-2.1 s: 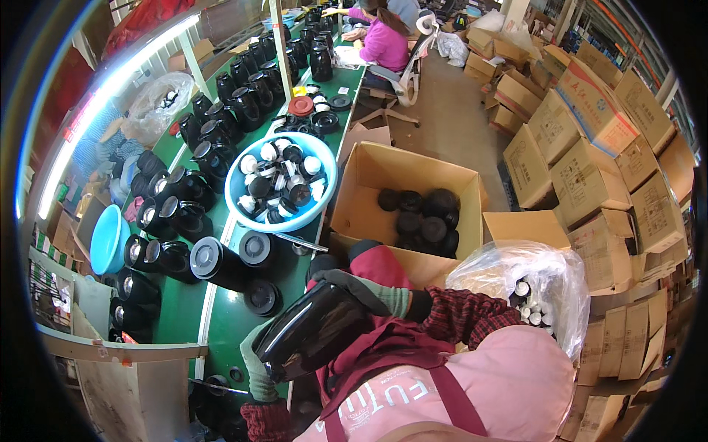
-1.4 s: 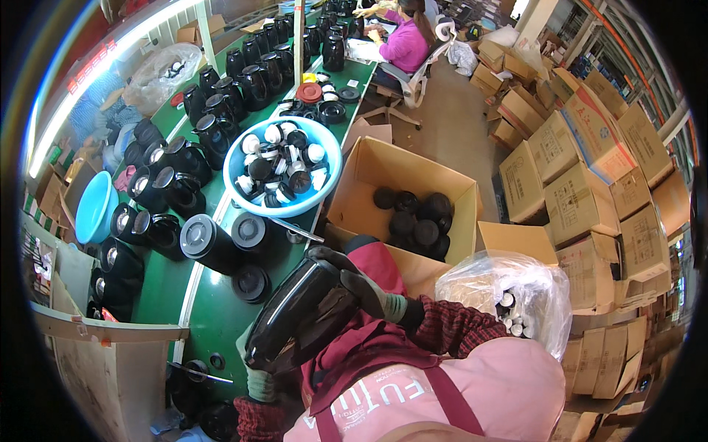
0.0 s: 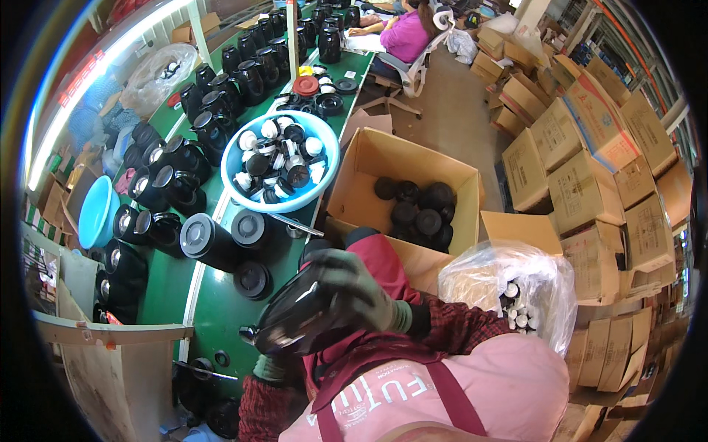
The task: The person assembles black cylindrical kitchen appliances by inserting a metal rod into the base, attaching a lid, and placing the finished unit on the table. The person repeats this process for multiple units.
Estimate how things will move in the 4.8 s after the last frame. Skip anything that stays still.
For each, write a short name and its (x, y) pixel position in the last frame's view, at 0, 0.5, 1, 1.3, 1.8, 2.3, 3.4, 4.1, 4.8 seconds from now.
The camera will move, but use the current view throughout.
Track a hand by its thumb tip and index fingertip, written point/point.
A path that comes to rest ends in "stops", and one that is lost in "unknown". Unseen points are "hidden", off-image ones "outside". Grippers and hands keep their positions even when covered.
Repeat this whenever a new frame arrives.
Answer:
glossy black thermos jug: (310, 312) (311, 306) (320, 307) (327, 295) (319, 305) (306, 310) (288, 331) (274, 348) (345, 303)
round black base cap: hidden hidden hidden hidden hidden (330, 267) (312, 298) (260, 269) (272, 262)
left hand: (315, 325)/(314, 309) (289, 325)/(273, 303) (283, 322)/(276, 297) (289, 312)/(285, 289) (292, 321)/(295, 301) (301, 329)/(299, 305) (303, 359)/(292, 336) (273, 376)/(260, 360) (305, 324)/(297, 304)
right hand: (332, 308)/(310, 286) (337, 251)/(317, 237) (353, 257)/(333, 246) (367, 255)/(346, 247) (363, 270)/(347, 250) (328, 306)/(310, 253) (313, 332)/(287, 281) (257, 279)/(246, 250) (381, 294)/(364, 281)

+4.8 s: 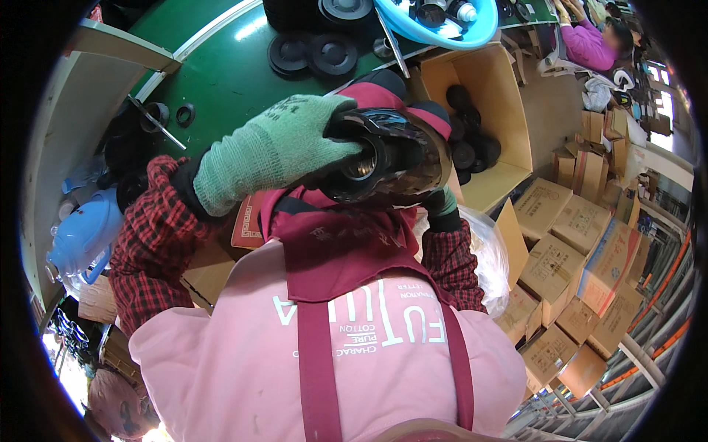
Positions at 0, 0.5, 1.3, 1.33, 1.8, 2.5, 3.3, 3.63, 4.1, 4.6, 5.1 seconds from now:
glossy black thermos jug: (387, 158) (382, 181) (232, 141) (234, 141) (273, 129) (323, 130) (350, 137) (353, 140) (355, 152) (348, 143) (400, 168)
round black base cap: hidden hidden outside outside (343, 82) (406, 112) (431, 113) (439, 118) (417, 138) (417, 135) hidden
left hand: (352, 149)/(353, 118) (343, 167)/(355, 147) (262, 152)/(242, 122) (258, 154)/(238, 124) (266, 152)/(261, 120) (266, 164)/(271, 140) (293, 144)/(292, 88) (284, 145)/(287, 101) (301, 142)/(313, 89) (298, 134)/(310, 93) (367, 200)/(422, 115)
right hand: (411, 178)/(405, 151) (418, 194)/(423, 162) outside outside (338, 129)/(349, 26) (408, 143)/(419, 81) (434, 137)/(434, 94) (437, 135)/(433, 96) (429, 126)/(406, 94) (420, 142)/(410, 108) (422, 165)/(405, 129)

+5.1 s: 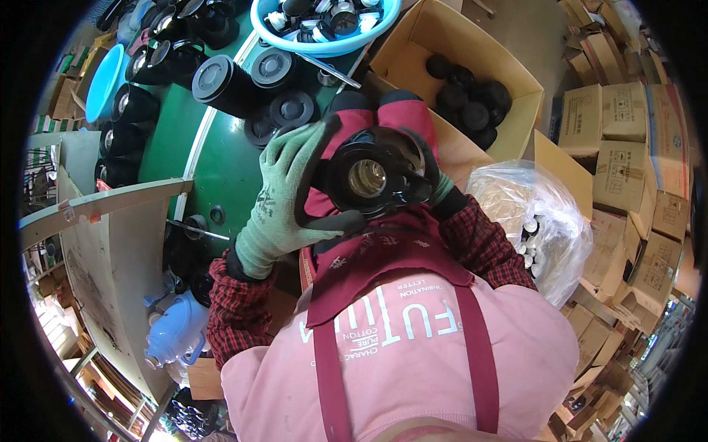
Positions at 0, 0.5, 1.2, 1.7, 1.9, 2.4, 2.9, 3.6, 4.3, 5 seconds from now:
glossy black thermos jug: (374, 172) (376, 179) (370, 195) (370, 186) (372, 184) (411, 147) (374, 166) (381, 163) (374, 177) (376, 176)
round black base cap: hidden hidden hidden hidden hidden (459, 119) (379, 141) (380, 143) (369, 158) (374, 156)
metal T-handle wrench: (329, 73) (329, 73) (329, 73) (329, 73) (329, 73) (329, 73) (330, 73) (378, 123) stops
left hand: (345, 216)/(331, 129) (389, 231)/(359, 187) (403, 238)/(352, 188) (392, 235)/(358, 191) (391, 231)/(356, 178) (376, 216)/(354, 154) (379, 187)/(365, 143) (360, 122)/(362, 100) (357, 122)/(359, 114) (379, 111)/(392, 104)
right hand: (403, 155)/(377, 133) (371, 194)/(365, 149) (368, 206)/(376, 151) (373, 201)/(368, 153) (374, 198)/(366, 154) (436, 119)/(420, 103) (341, 79)/(358, 64) (388, 139)/(383, 115) (394, 158)/(377, 156) (347, 214)/(334, 204)

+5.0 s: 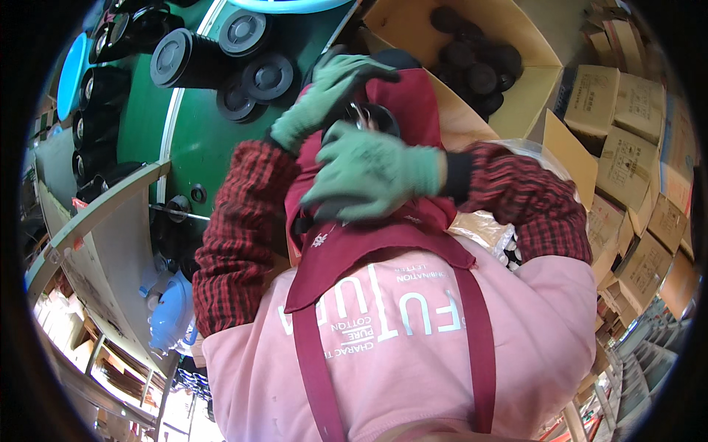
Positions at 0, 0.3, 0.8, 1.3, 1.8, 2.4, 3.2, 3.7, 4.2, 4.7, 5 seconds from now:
metal T-handle wrench: (362, 116) (354, 128) (333, 116) (331, 125) (360, 126) (347, 131) (335, 116) (312, 125) (315, 137) (338, 129) (334, 86)
left hand: (366, 85)/(384, 74) (367, 61)/(358, 44) (342, 143)/(329, 125) (315, 137)/(317, 117) (344, 142)/(354, 116) (353, 119)/(356, 115) (316, 109)/(305, 107) (327, 120)/(304, 118) (304, 142)/(299, 117) (307, 125)/(333, 103) (300, 103)/(270, 63)
right hand: (327, 217)/(313, 203) (330, 95)/(320, 75) (318, 80)/(322, 73) (329, 111)/(345, 97) (377, 142)/(386, 133) (331, 145)/(328, 160) (303, 86)/(289, 76) (277, 98)/(269, 91) (294, 106)/(300, 102) (339, 128)/(365, 119) (351, 79)/(363, 68)

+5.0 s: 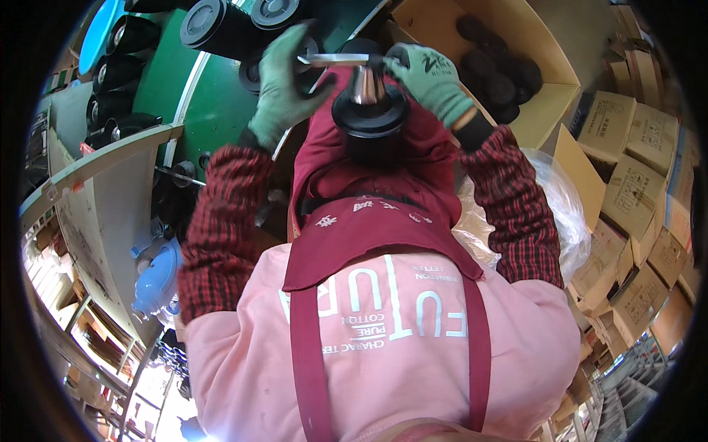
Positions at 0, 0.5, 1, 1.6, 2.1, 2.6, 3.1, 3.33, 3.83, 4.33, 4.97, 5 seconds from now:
glossy black thermos jug: (372, 141) (373, 139) (269, 148) (238, 146) (233, 151) (223, 149) (223, 149) (223, 149) (240, 140) stops
round black base cap: (371, 110) (370, 116) (201, 145) hidden hidden hidden hidden hidden hidden hidden hidden hidden
metal T-handle wrench: (363, 66) (291, 49) stops
black and white stopper lid: hidden hidden hidden hidden hidden hidden (280, 124) (279, 165) (245, 130) (238, 130) stops
left hand: (326, 80)/(306, 35) (373, 161)/(355, 99) (228, 177)/(235, 139) (252, 165)/(211, 159) (255, 172)/(227, 148) (252, 171)/(207, 170) (292, 179)/(226, 145) (290, 198)/(231, 161) (238, 148)/(204, 123) (235, 167)/(209, 118) (239, 163)/(221, 114) (239, 161)/(216, 115)
right hand: (379, 66)/(392, 59) (323, 44)/(324, 27) (324, 113)/(306, 95) (278, 133)/(280, 142) (301, 85)/(297, 83) outside (300, 100)/(289, 88) (290, 154)/(279, 154) (269, 153)/(266, 135) (265, 149)/(261, 131) stops

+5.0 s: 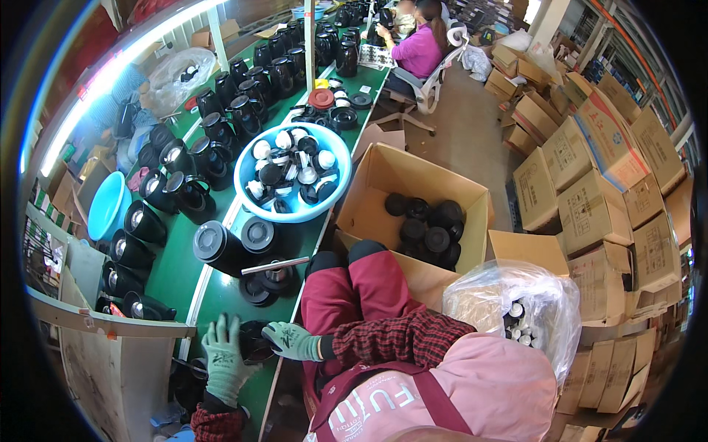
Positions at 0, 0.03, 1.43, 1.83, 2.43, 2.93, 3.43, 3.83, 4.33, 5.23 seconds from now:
glossy black thermos jug: (253, 341) (252, 342) (252, 337) (257, 334) (250, 341) (234, 349) (176, 236) (170, 226) stops
black and white stopper lid: (250, 335) (248, 335) (231, 330) (233, 328) (231, 334) (207, 346) (158, 226) (153, 216) stops
glossy black thermos jug: (148, 308) (148, 308) (148, 308) (148, 308) (148, 308) (148, 308) (148, 308) (135, 306) (153, 276) (292, 324)
left hand: (254, 357)/(236, 317) (254, 355)/(231, 319) (253, 326)/(236, 319) (259, 320)/(236, 305) (247, 331)/(226, 313) (232, 333)/(213, 321) (179, 216)/(167, 204) (151, 273)/(141, 280) (162, 296)/(147, 279) (280, 368)/(286, 347)
right hand: (271, 348)/(265, 332) (271, 348)/(265, 332) (277, 345)/(264, 324) (273, 331)/(268, 317) (265, 345)/(256, 326) (314, 436)/(206, 365) (337, 314)/(331, 299) (324, 318)/(321, 304) (317, 352)/(308, 335) (327, 328)/(321, 306)

